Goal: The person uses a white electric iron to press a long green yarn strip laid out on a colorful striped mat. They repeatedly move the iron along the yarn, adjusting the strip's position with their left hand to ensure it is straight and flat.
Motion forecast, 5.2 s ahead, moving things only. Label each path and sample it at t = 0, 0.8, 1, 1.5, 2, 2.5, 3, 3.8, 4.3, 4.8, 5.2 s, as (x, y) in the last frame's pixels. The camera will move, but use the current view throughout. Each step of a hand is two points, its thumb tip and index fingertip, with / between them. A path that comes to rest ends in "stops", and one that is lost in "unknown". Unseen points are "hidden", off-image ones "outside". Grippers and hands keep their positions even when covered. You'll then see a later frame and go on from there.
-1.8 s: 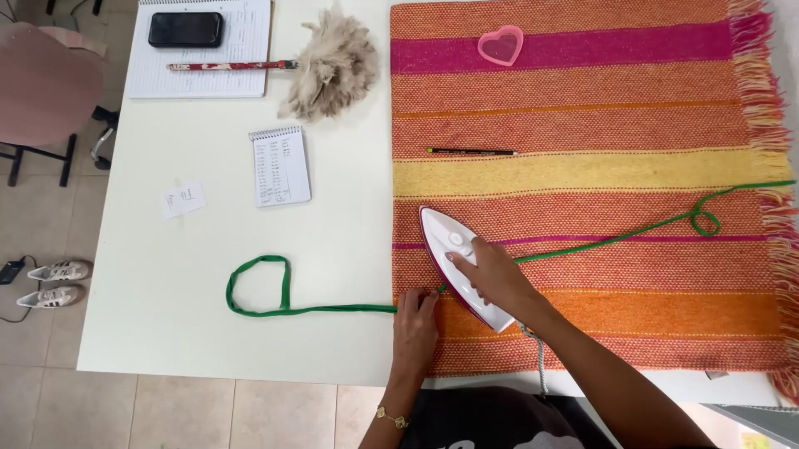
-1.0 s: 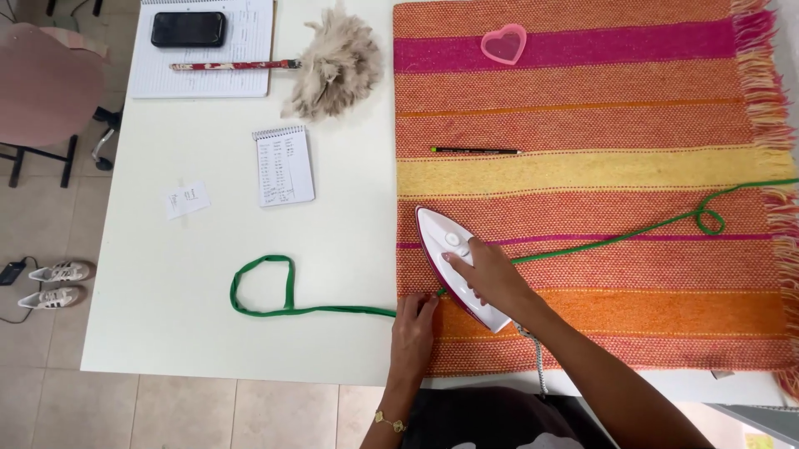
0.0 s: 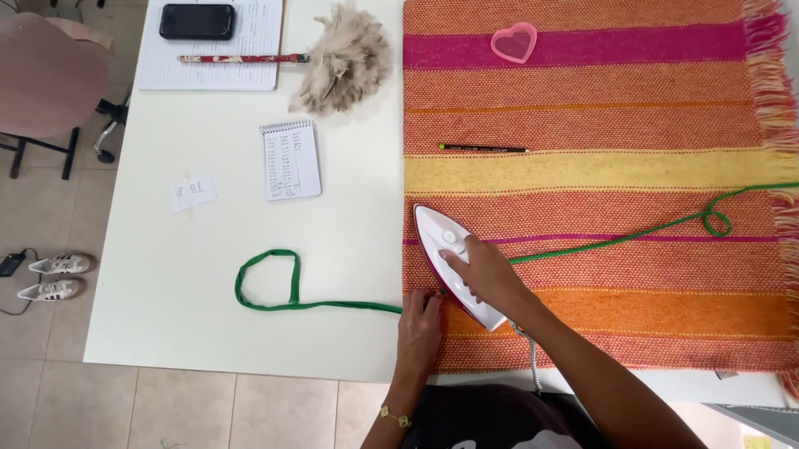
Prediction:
white electric iron: (458, 264) (459, 268) (458, 266) (536, 325) (557, 326) stops
long green yarn strip: (438, 294) (439, 296) (438, 294) (454, 285) (469, 277) (508, 260) (515, 251) (495, 252) (499, 255) stops
left hand: (440, 307)/(438, 294) (437, 304)/(438, 296) (436, 304)/(439, 297) (435, 303)/(439, 294) (437, 301)/(442, 291) (456, 283)/(457, 271) (236, 268)/(243, 260) (451, 254)/(453, 240) (492, 258)/(488, 257) (496, 255)/(489, 254) (490, 257)/(484, 259)
right hand: (443, 253)/(459, 257) (444, 256)/(461, 264) (444, 255)/(461, 256) (542, 343)/(558, 336) (544, 260)/(543, 249) (626, 222)/(625, 226) (656, 243)/(654, 238) (556, 251)/(550, 239) (514, 262)/(514, 254) (519, 258)/(518, 247) (518, 256)/(522, 252)

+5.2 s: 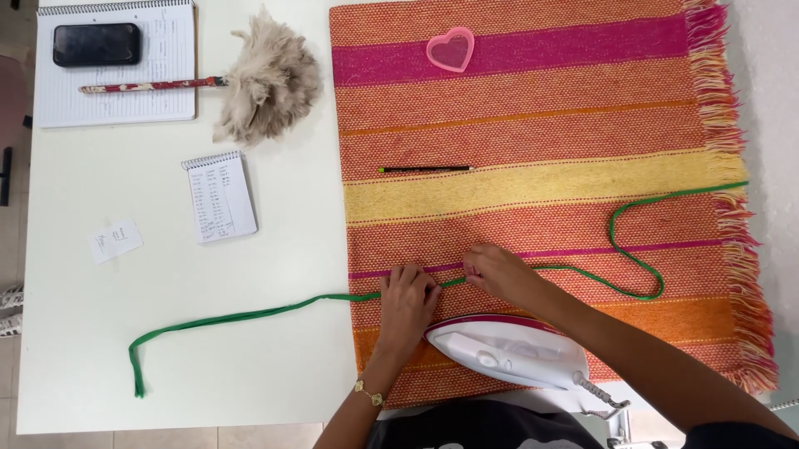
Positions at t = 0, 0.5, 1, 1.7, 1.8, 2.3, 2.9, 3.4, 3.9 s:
white electric iron: (511, 352) (504, 350) (511, 322) (496, 306) stops
long green yarn strip: (452, 283) (453, 282) (446, 286) (437, 291) (436, 292) (438, 295) (432, 292) stops
left hand: (438, 288)/(431, 290) (433, 284)/(427, 288) (436, 289)/(427, 288) (429, 303)/(425, 303) (428, 303)/(422, 305) (446, 309)/(431, 306) (419, 298)/(438, 308) (416, 310)/(422, 309) (429, 305)/(423, 301)
right hand: (467, 280)/(472, 276) (503, 368)/(519, 357) (502, 330)/(519, 322) (488, 309)/(506, 306) (488, 309)/(506, 306) (486, 313)/(505, 308) stops

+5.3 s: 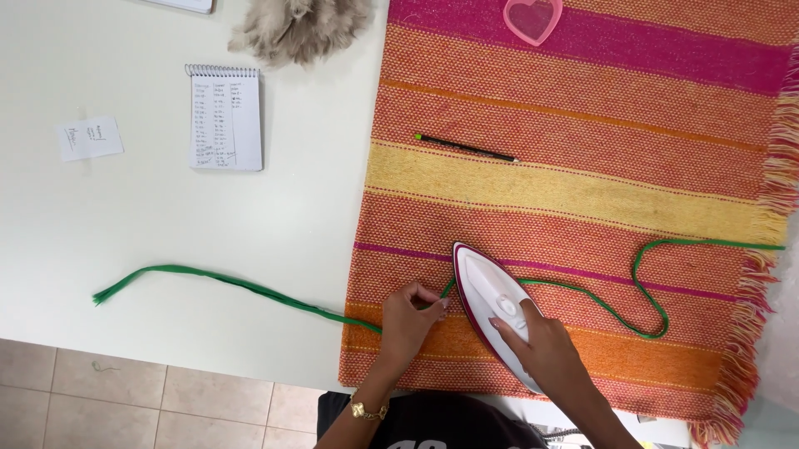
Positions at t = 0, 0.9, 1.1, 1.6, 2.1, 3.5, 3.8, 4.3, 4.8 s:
white electric iron: (501, 314) (527, 353) (534, 356) stops
long green yarn strip: (447, 289) (457, 278) (458, 280) (452, 270) (449, 255) (463, 268) (468, 271) (464, 263) (478, 263)
left hand: (448, 301)/(442, 304) (427, 293)/(424, 289) (431, 293)/(428, 285) (375, 281)/(384, 266) (203, 236)/(188, 215) (426, 275)/(433, 260) (436, 280)/(444, 275) (423, 262)/(422, 261) (460, 264)/(463, 258)
right hand: (494, 323)/(514, 316) (515, 390)/(529, 363) (525, 315)/(525, 303) (534, 284)/(539, 267) (681, 260)/(686, 253) (510, 267)/(501, 264) (508, 268)/(503, 267) (503, 267)/(507, 261) (504, 267)/(508, 262)

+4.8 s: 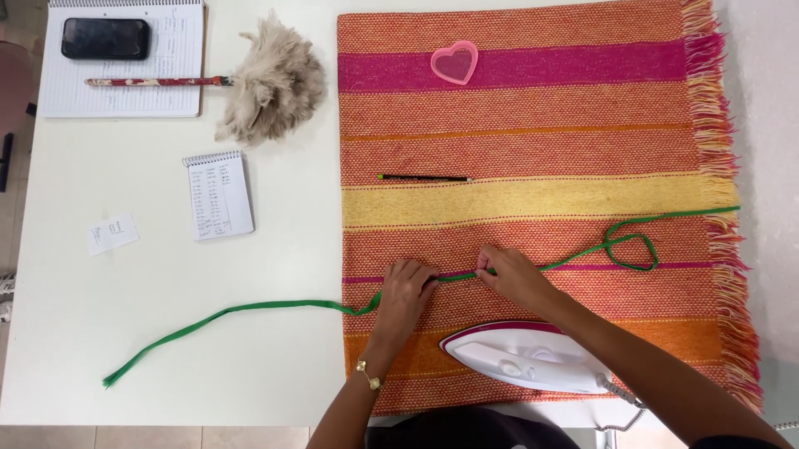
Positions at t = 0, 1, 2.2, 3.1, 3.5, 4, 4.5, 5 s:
white electric iron: (527, 357) (527, 357) (527, 357) (527, 357) (527, 357) (519, 355) (503, 305) (482, 292)
long green yarn strip: (453, 278) (443, 279) (455, 277) (458, 279) (457, 280) (451, 281) (445, 282) (437, 284)
right hand: (479, 277)/(481, 272) (457, 288)/(453, 290) (506, 264)/(501, 260) (540, 294)/(516, 288) (524, 292)/(512, 293) (521, 393)/(533, 363) (497, 313)/(509, 304) (473, 294)/(492, 300)

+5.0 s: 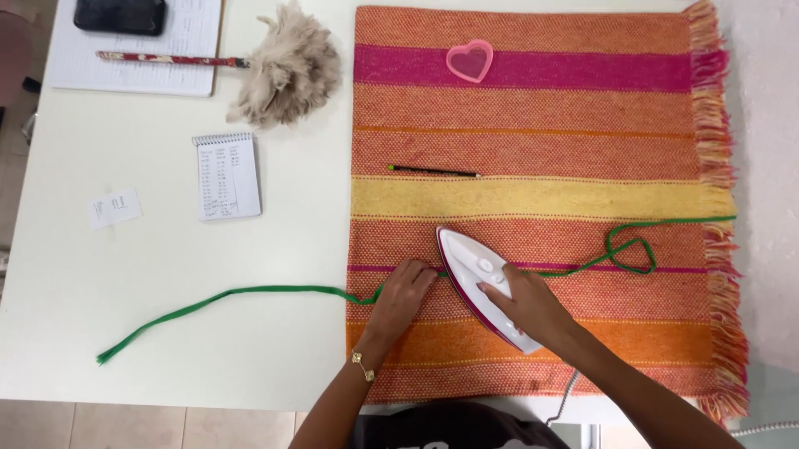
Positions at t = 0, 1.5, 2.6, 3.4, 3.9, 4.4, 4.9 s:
white electric iron: (488, 284) (471, 282) (470, 283) (470, 283) (471, 284) (470, 283) (458, 282)
long green yarn strip: (443, 274) (428, 277) (428, 277) (429, 275) (428, 275) (427, 275) (420, 272)
left hand: (431, 278)/(433, 278) (414, 277)/(416, 279) (420, 274)/(420, 277) (417, 277)/(417, 275) (407, 277)/(414, 277) (407, 277)/(413, 280) (402, 273)/(411, 276)
right hand: (482, 284)/(499, 291) (464, 278)/(482, 281) (466, 280)/(482, 280) (466, 279)/(482, 279) (466, 277)/(482, 279) (468, 275)/(483, 274) (451, 277)/(469, 278)

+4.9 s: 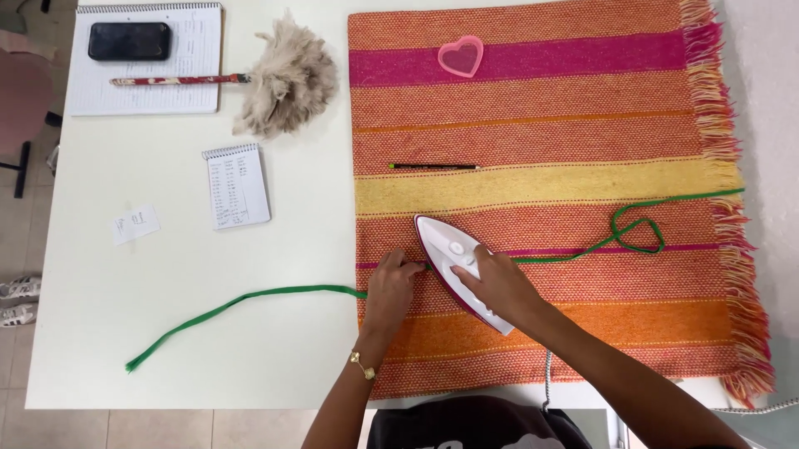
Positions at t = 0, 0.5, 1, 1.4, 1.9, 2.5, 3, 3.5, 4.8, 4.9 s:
long green yarn strip: (427, 266) (421, 266) (419, 266) (409, 269) (397, 265) (413, 267) (412, 266) (412, 267) (420, 270) (421, 270)
left hand: (410, 268)/(419, 270) (405, 266)/(408, 264) (405, 269)/(407, 263) (303, 284)/(304, 297) (342, 264)/(344, 248) (395, 268)/(395, 268) (386, 267)/(388, 267) (390, 269)/(392, 266) (384, 276)/(405, 271) (384, 276)/(405, 270)
right hand: (456, 267)/(475, 268) (457, 262)/(475, 263) (457, 262)/(475, 263) (456, 268)/(474, 263) (453, 319)/(442, 297) (412, 309)/(407, 281) (411, 310)/(403, 283) (409, 304)/(403, 280) (418, 304)/(417, 281) (414, 302)/(418, 281)

